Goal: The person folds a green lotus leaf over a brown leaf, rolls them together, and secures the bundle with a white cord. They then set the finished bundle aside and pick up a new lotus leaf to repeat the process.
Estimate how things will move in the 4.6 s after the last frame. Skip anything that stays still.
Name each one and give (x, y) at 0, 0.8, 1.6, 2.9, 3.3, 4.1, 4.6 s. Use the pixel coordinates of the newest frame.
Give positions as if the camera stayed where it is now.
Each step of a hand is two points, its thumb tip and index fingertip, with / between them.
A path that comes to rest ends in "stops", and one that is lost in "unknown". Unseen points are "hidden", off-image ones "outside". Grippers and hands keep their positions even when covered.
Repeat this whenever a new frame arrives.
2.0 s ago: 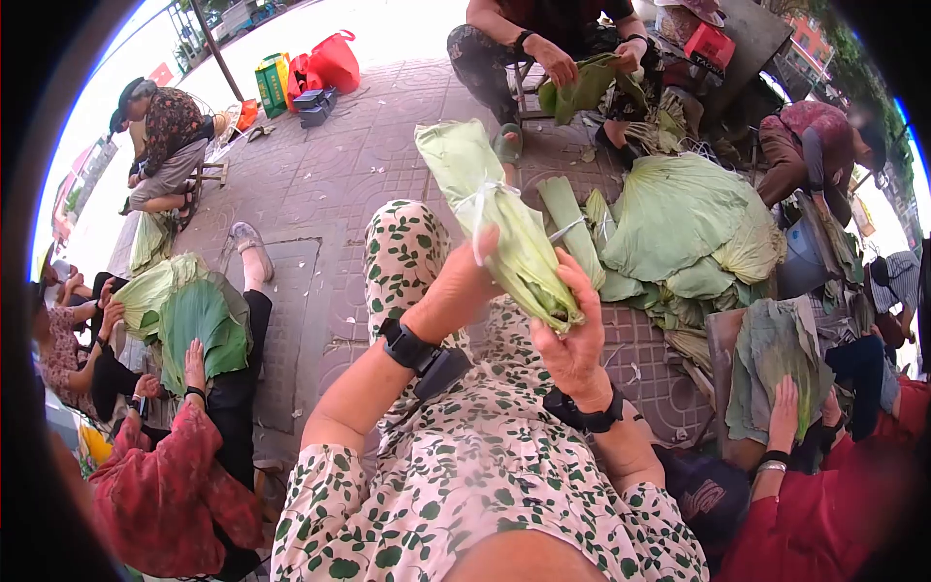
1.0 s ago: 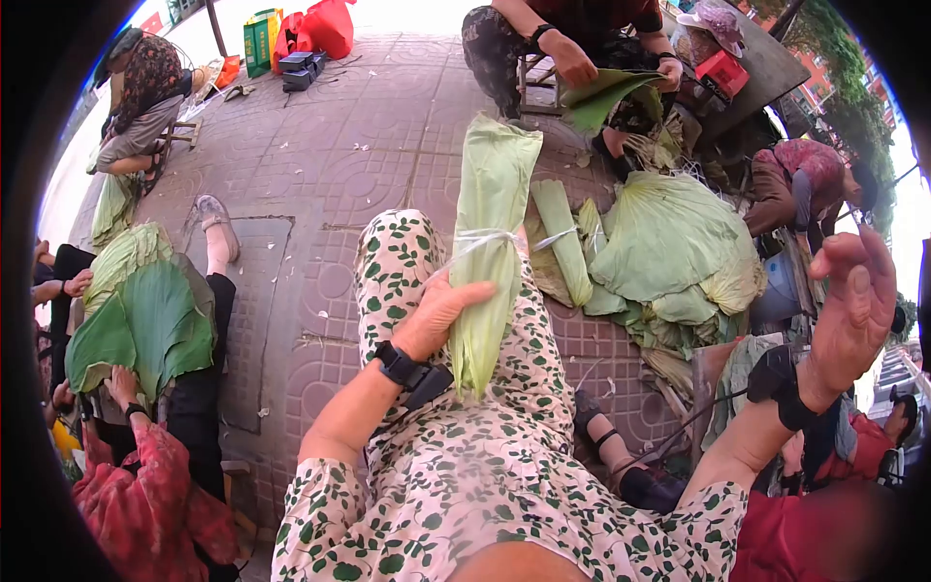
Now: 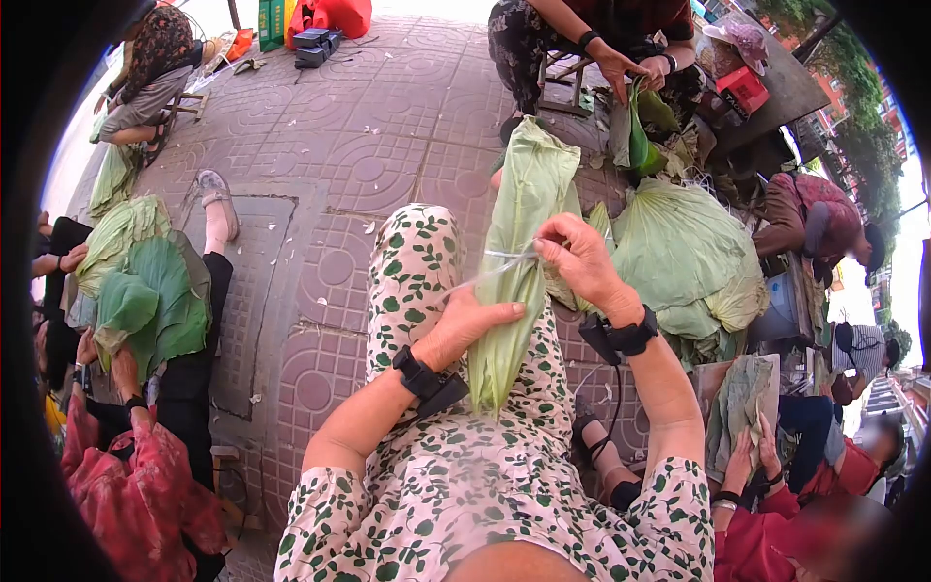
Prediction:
green lotus leaf bundle: (516, 259) (509, 267) (523, 259) (500, 245) (539, 241) (573, 225) (498, 232)
white cord: (515, 256) (524, 251) (534, 253) hidden hidden hidden hidden
left hand: (521, 308)/(518, 280) (517, 308)/(514, 281) (521, 307)/(522, 279) (513, 291)/(523, 269) (536, 319)/(526, 261) (507, 333)/(518, 285) (486, 341)/(493, 301)
right hand: (539, 247)/(542, 239) (555, 252)/(559, 229) (579, 252)/(575, 251) (548, 318)/(543, 291) (559, 313)/(557, 288) (602, 319)/(613, 291) (571, 300)/(549, 275)

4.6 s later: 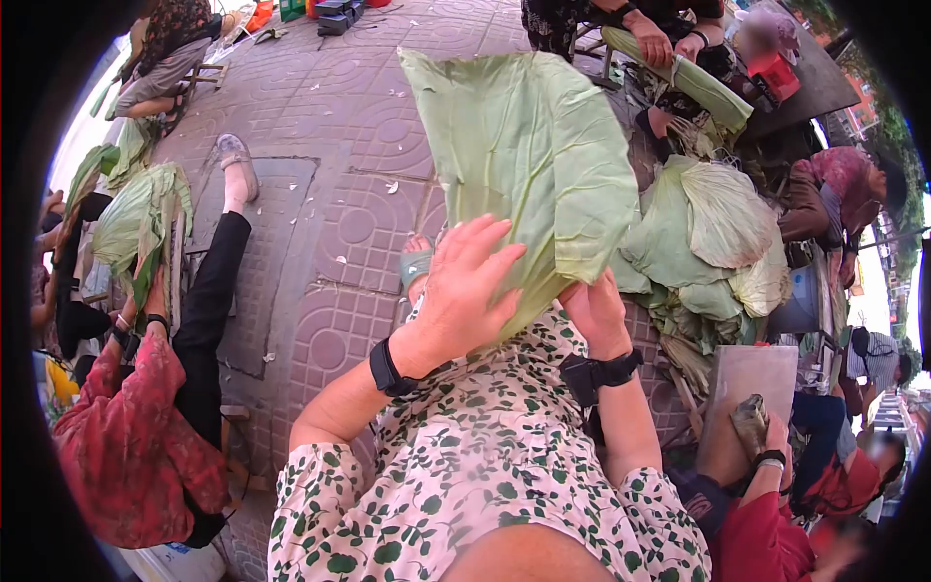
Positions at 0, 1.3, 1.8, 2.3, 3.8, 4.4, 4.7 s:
green lotus leaf bundle: (527, 182) (501, 203) (504, 205) (500, 210) (486, 218) (481, 199) (495, 210)
left hand: (510, 294)/(520, 250) (510, 310)/(513, 298) (505, 314)/(510, 309) (511, 329)/(522, 284) (455, 290)/(449, 244) (478, 283)/(466, 238) (478, 261)/(481, 235)
right hand: (600, 260)/(578, 232) (512, 306)/(508, 297) (515, 312)/(508, 300) (562, 278)/(561, 260) (516, 283)/(516, 240) (490, 292)/(503, 233) (519, 261)/(515, 230)

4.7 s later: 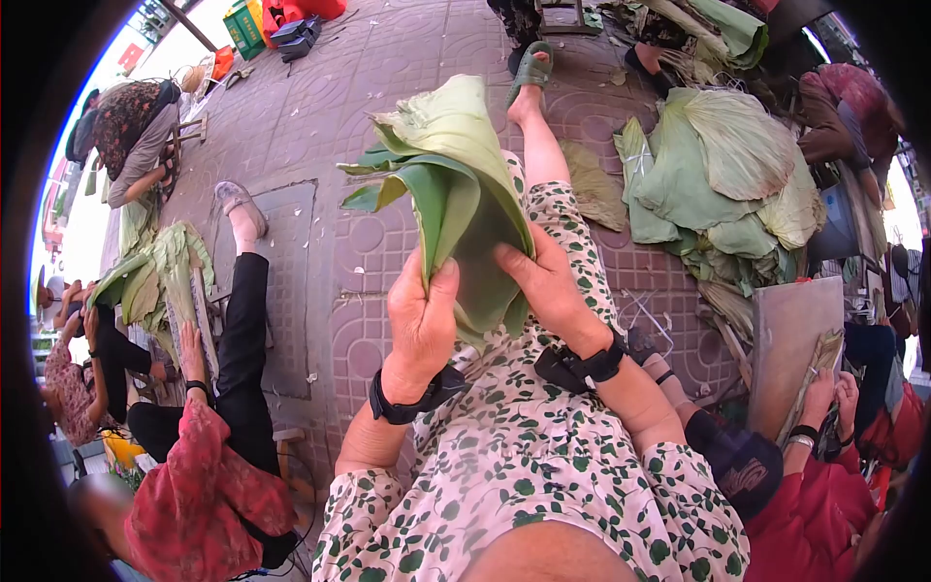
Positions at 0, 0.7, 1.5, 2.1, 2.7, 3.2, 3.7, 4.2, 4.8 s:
green lotus leaf bundle: (458, 204) (445, 205) (479, 211) (624, 192) (910, 295) hidden (782, 148) (745, 172) (745, 172)
left hand: (448, 265)/(448, 235) (401, 274)/(411, 251) (434, 278)/(427, 243) (473, 290)/(478, 263) (475, 275)/(481, 257) (478, 272)/(482, 255) (466, 272)/(466, 256) (475, 268)/(479, 250) (500, 258)/(524, 219)
right hand: (498, 251)/(491, 216) (536, 242)/(516, 220) (524, 265)/(509, 235) (679, 248)/(679, 210) (905, 344)/(918, 341) unknown

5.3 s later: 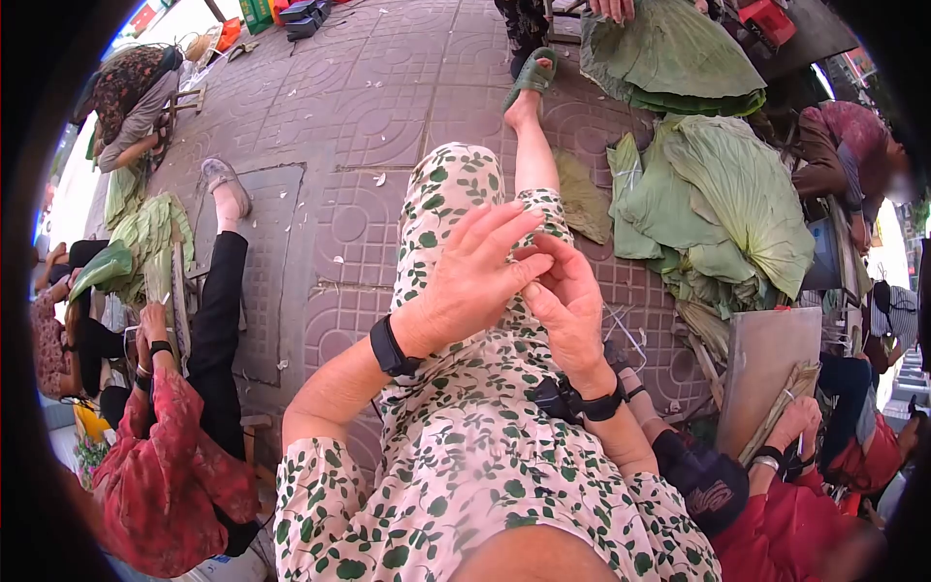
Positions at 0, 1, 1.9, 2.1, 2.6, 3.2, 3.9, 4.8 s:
left hand: (513, 275)/(541, 257) (480, 296)/(502, 285) (480, 296)/(496, 284) (479, 297)/(478, 296) (467, 320)/(462, 313) (464, 316)/(461, 314) (468, 318)/(461, 320) (518, 250)/(524, 251)
right hand: (526, 288)/(534, 240) (504, 305)/(490, 283) (511, 294)/(500, 275) (505, 303)/(495, 285) (487, 320)/(484, 304) (472, 314)/(470, 301) (487, 315)/(469, 302) (538, 303)/(544, 244)

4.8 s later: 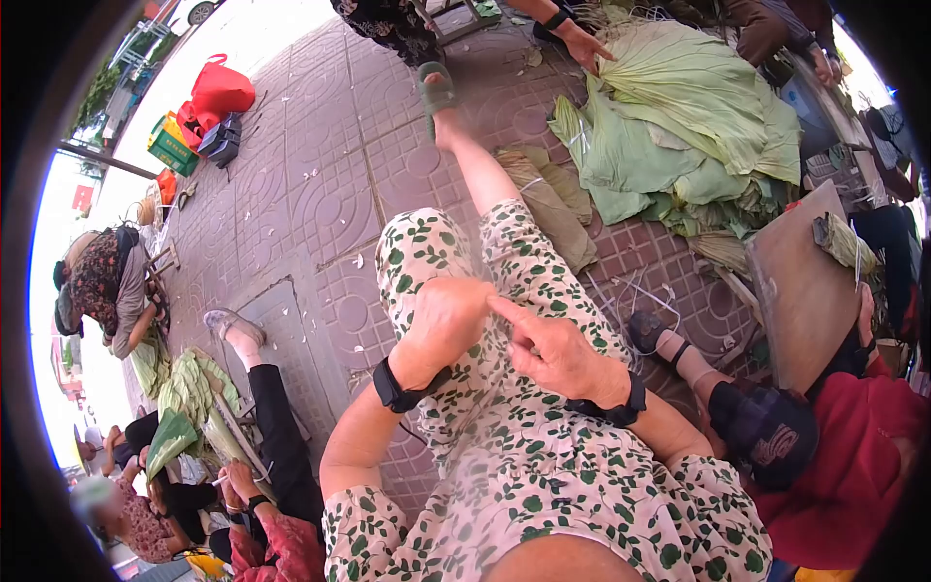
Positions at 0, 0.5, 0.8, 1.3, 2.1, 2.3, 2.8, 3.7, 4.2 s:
left hand: (481, 305)/(485, 306) (485, 294)/(486, 296) (483, 298)/(484, 297) (479, 306)/(478, 308) (473, 309)/(466, 315) (472, 306)/(471, 307) (470, 308)/(470, 309) (471, 316)/(467, 311) (474, 315)/(481, 305)
right hand: (515, 353)/(496, 296) (518, 336)/(498, 282) (511, 335)/(496, 285) (502, 366)/(487, 300) (496, 372)/(473, 319) (502, 358)/(481, 303) (503, 349)/(478, 301) (492, 331)/(480, 288) (488, 329)/(474, 296)

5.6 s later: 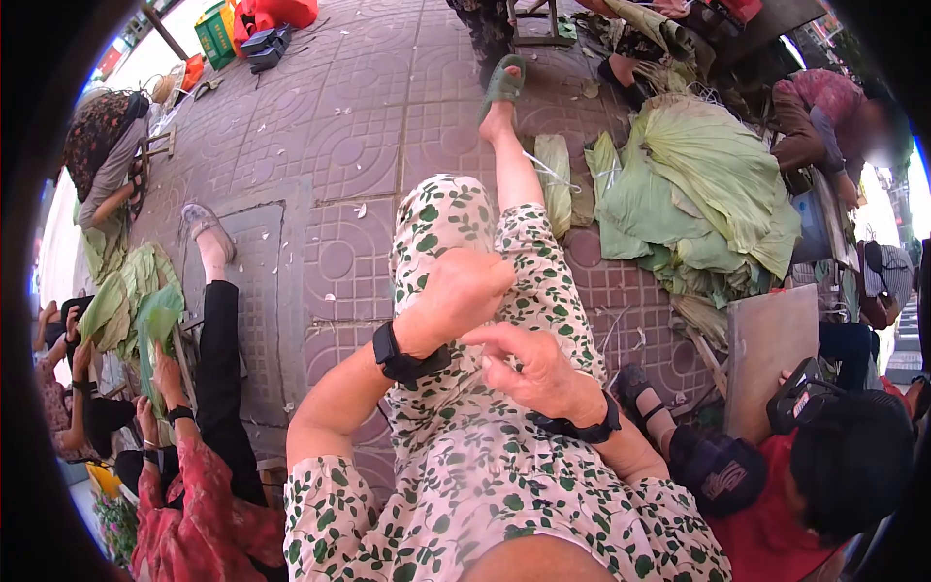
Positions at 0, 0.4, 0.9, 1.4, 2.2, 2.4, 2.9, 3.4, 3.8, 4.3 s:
olive lotus leaf bundle tied with white cord: (553, 182) (553, 182) (553, 182) (553, 182) (560, 180) (560, 178) (603, 175) (493, 196) (418, 236) (416, 243)
left hand: (498, 285)/(491, 287) (499, 301)/(499, 303) (518, 326)/(518, 326) (505, 340)/(500, 343) (465, 283)/(455, 299) (463, 283)/(454, 298) (470, 283)/(454, 299) (480, 296)/(472, 297) (472, 311)/(456, 310) (459, 313)/(448, 307)
right hand: (491, 365)/(471, 339) (536, 303)/(529, 273) (539, 341)/(535, 305) (549, 315)/(540, 301) (562, 230)/(578, 223) (557, 222)/(574, 218) (608, 225)/(604, 215) (559, 291)/(555, 243) (518, 330)/(518, 271) (475, 314)/(492, 235)

